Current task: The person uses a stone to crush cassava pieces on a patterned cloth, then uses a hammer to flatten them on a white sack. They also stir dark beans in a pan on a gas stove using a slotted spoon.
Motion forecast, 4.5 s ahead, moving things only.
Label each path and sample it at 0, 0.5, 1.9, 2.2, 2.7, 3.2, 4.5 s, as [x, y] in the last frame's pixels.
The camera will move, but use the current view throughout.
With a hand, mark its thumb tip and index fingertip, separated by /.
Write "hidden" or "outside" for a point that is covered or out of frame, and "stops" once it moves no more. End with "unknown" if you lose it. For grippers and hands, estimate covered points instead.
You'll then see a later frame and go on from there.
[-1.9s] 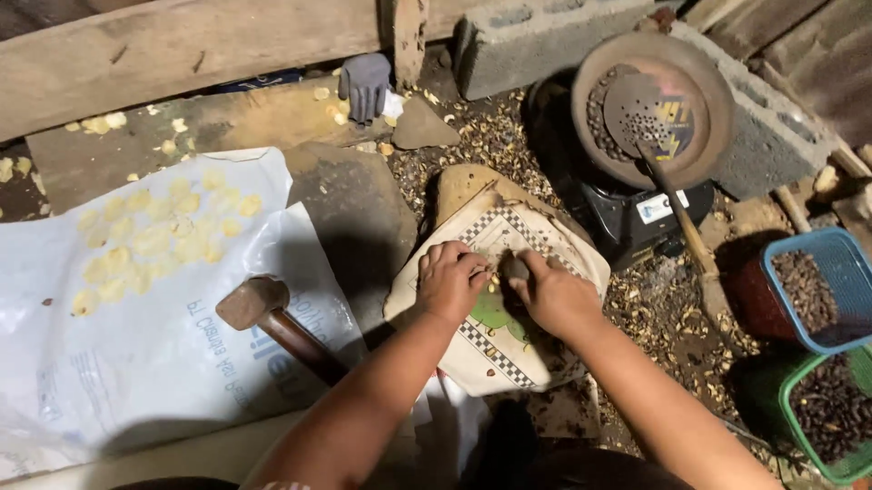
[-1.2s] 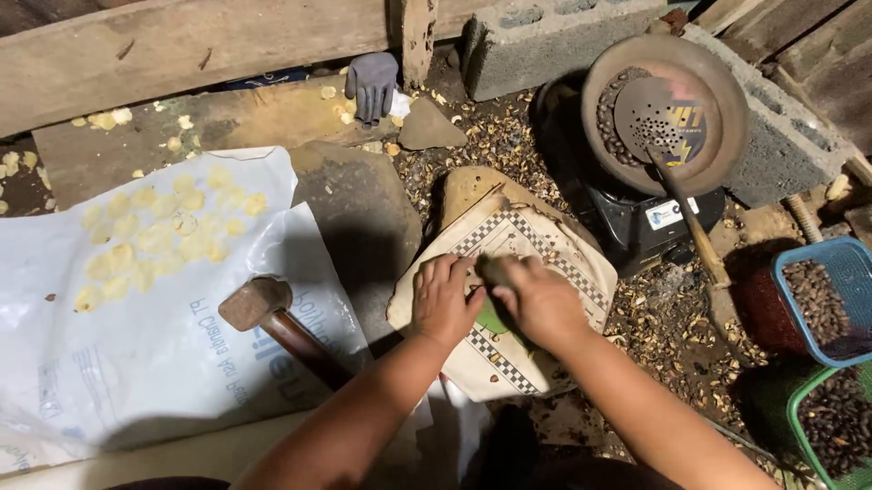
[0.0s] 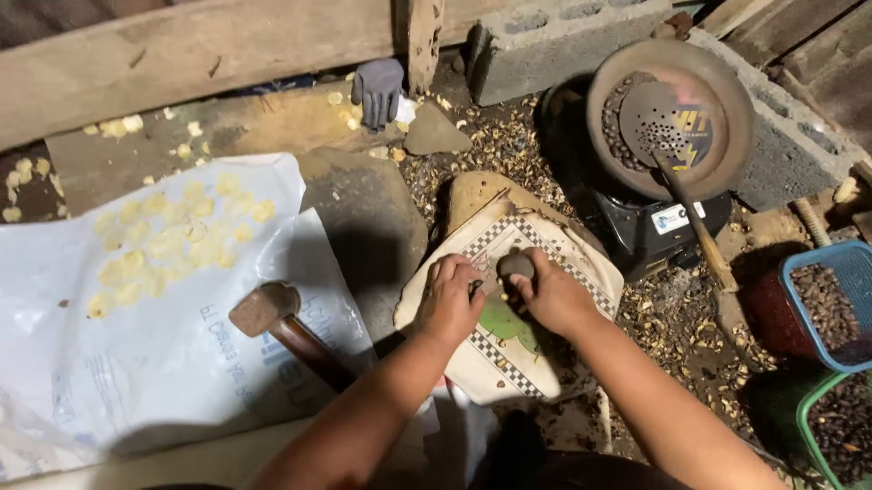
round grey stone: [515, 268] [503, 273] [580, 286] stops
handful of pale yellow cassava pieces: hidden hidden [519, 298] [519, 298] [519, 298] [519, 298] [468, 385]
left hand: [481, 291]/[476, 272] [480, 284]/[478, 270] [427, 362]/[423, 361] [446, 358]/[434, 348] [422, 374]/[424, 372] [433, 375]/[436, 365] [479, 366]/[483, 368]
right hand: [513, 278]/[525, 256] [504, 290]/[517, 256] [589, 345]/[588, 321] [624, 343]/[619, 328] [556, 334]/[561, 322] [563, 329]/[551, 316] [508, 321]/[509, 305]

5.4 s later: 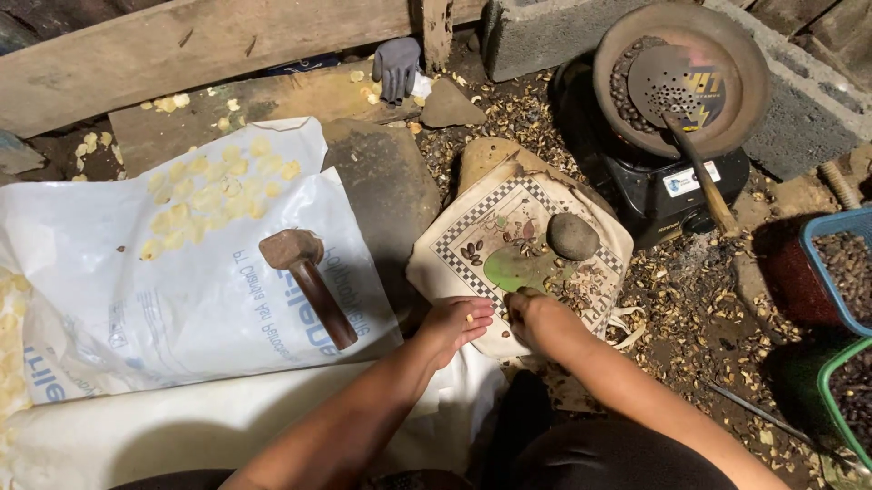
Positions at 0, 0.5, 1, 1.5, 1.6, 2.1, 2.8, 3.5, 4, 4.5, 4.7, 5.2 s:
short-handled hammer: [305, 275] [305, 275] [305, 275] [305, 275] [305, 275] [305, 275] [305, 275] [334, 203] [318, 185] [298, 183] [296, 176] [281, 191]
handful of pale yellow cassava pieces: [470, 318] [478, 322] [467, 321] [468, 318] [470, 313] [465, 323] [286, 170] hidden hidden hidden hidden hidden
left hand: [476, 307]/[490, 304] [485, 299]/[489, 312] [471, 295]/[476, 309] [473, 297]/[478, 310] [480, 293]/[481, 308] [469, 298]/[476, 309] [264, 139]/[296, 170] [262, 210]/[261, 203] [235, 229]/[229, 222] [236, 219]/[232, 216] [243, 216]/[236, 214] [207, 236]/[201, 230]
right hand: [516, 324]/[509, 304] [551, 283]/[550, 281] [556, 278]/[558, 280] [553, 300]/[555, 299] [546, 313]/[545, 308] [517, 296]/[514, 288] [353, 266]/[358, 248] [299, 209]/[327, 193] [285, 193]/[312, 186] [260, 187]/[290, 184] [255, 196]/[268, 192] [240, 208]/[272, 194]

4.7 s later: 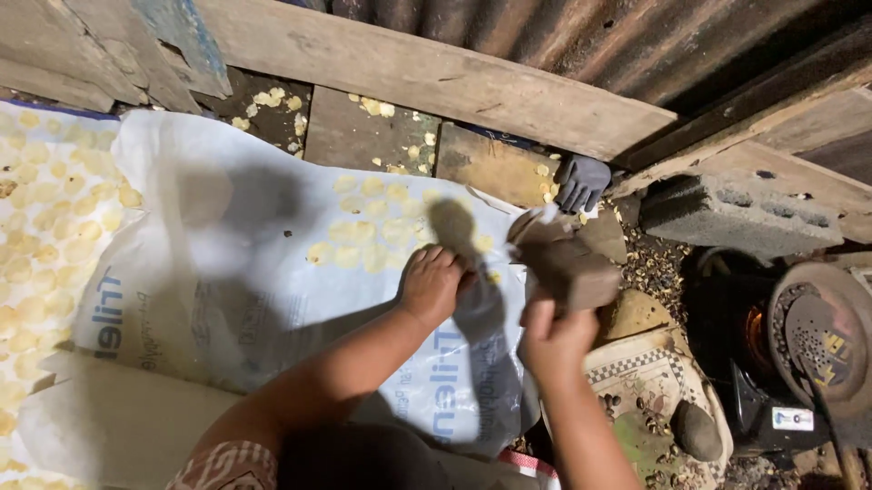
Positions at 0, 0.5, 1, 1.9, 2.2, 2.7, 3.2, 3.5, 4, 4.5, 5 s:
short-handled hammer: [563, 283] [517, 273] [574, 291] [501, 282] [487, 296] [501, 279] [531, 267] [463, 286] [508, 243] [481, 272] [449, 280]
left hand: [470, 277]/[463, 271] [435, 283]/[435, 275] [462, 285]/[456, 276] [444, 296]/[439, 291] [423, 291]/[421, 278] [392, 302]/[407, 286] [431, 276]/[427, 244] [410, 317]/[404, 284] [409, 306]/[410, 299] [409, 283]/[411, 260] [372, 299]/[378, 284]
right hand: [543, 295]/[541, 289] [498, 284]/[520, 279] [543, 305]/[540, 310] [485, 287]/[506, 293] [482, 304]/[492, 295] [483, 290]/[498, 294] [505, 294]/[510, 286] [445, 298]/[470, 290] [480, 260]/[497, 276] [463, 281]/[480, 291] [431, 296]/[461, 284]

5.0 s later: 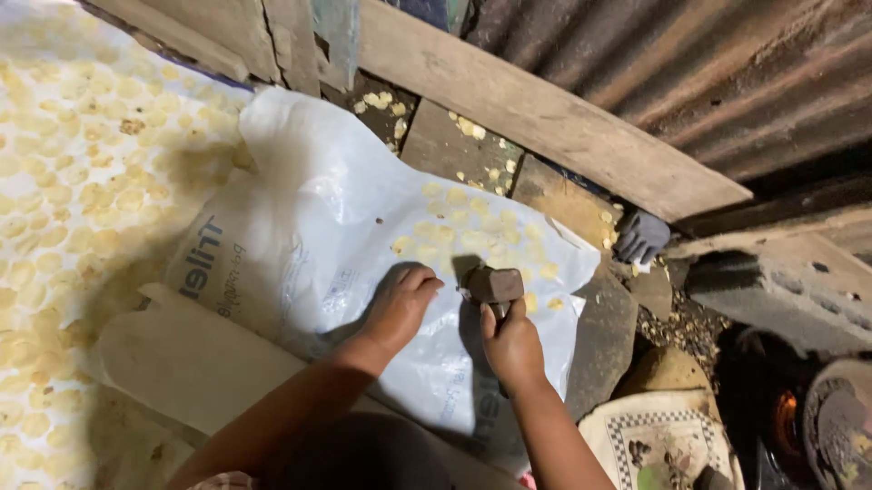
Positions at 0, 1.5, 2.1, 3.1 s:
short-handled hammer: [497, 298] [491, 266] [544, 269] [486, 347]
left hand: [432, 299]/[441, 287] [429, 286]/[431, 274] [443, 282]/[442, 256] [411, 351]/[411, 305]
right hand: [485, 309]/[512, 304] [482, 278]/[502, 286] [512, 292]/[518, 293] [478, 361]/[501, 354]

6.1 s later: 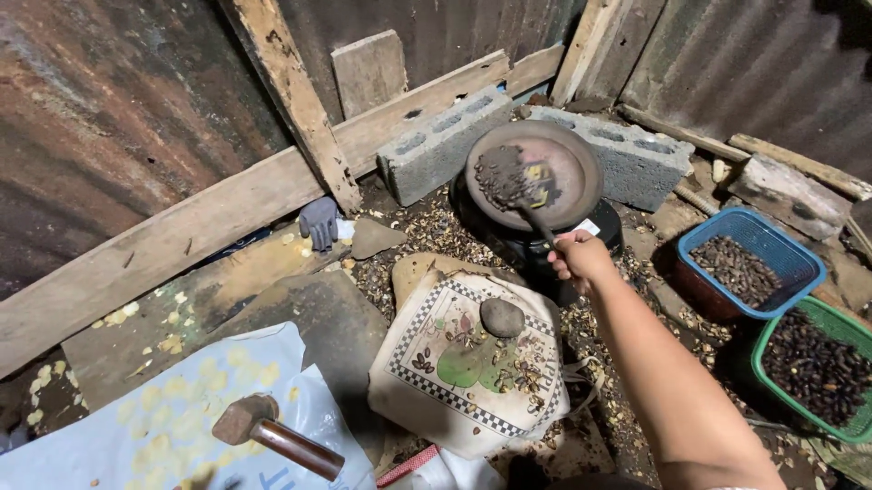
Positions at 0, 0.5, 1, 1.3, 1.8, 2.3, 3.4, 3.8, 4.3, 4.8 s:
round grey stone: [501, 317] [501, 317] [501, 317] [501, 317] [486, 324] [459, 342] [433, 352] [436, 346] [422, 358] [432, 343]
slotted metal spoon: [523, 204] [578, 176] [550, 191] stops
right hand: [557, 241]/[559, 239] [597, 229]/[604, 222] [584, 248]/[588, 239] [519, 291]/[524, 285] [472, 346]/[469, 317] [446, 357]/[446, 325] [425, 364]/[425, 335] [430, 361]/[431, 331] [419, 370]/[418, 334] [422, 359]/[432, 332]

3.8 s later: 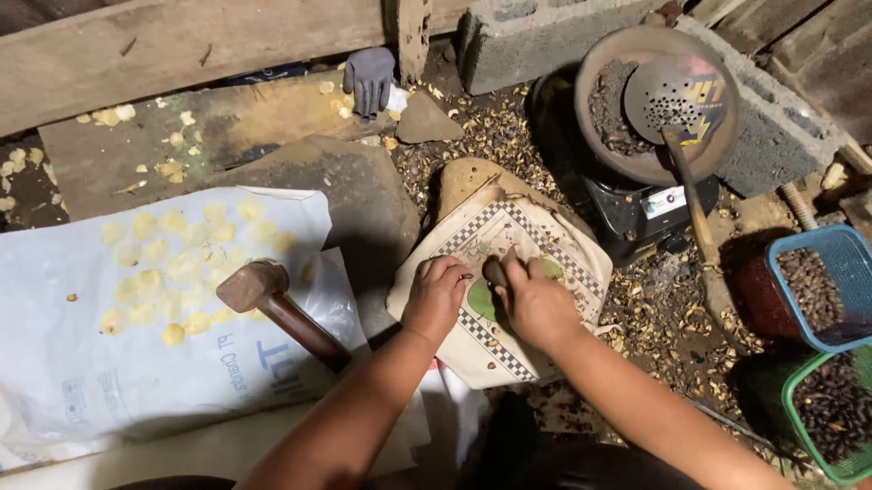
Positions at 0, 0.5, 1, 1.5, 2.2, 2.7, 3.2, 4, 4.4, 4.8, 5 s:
round grey stone: [496, 272] [482, 280] [494, 268] [479, 268] [527, 263] [506, 258] [529, 254] [573, 255] stops
left hand: [466, 282]/[468, 270] [462, 283]/[469, 266] [464, 277]/[466, 266] [454, 284]/[458, 270] [480, 269]/[483, 247] [489, 302]/[474, 252] [489, 314]/[483, 267] [493, 273]/[492, 282] [531, 315]/[532, 309] [523, 304]/[520, 299] [513, 298]/[511, 295]
right hand: [501, 289]/[510, 257] [490, 296]/[499, 257] [492, 284]/[509, 258] [485, 282]/[493, 247] [522, 275]/[539, 247] [507, 270]/[521, 242] [541, 283]/[540, 247] [549, 294]/[549, 293] [530, 305]/[532, 318] [545, 297]/[546, 310] [551, 322]/[553, 318]

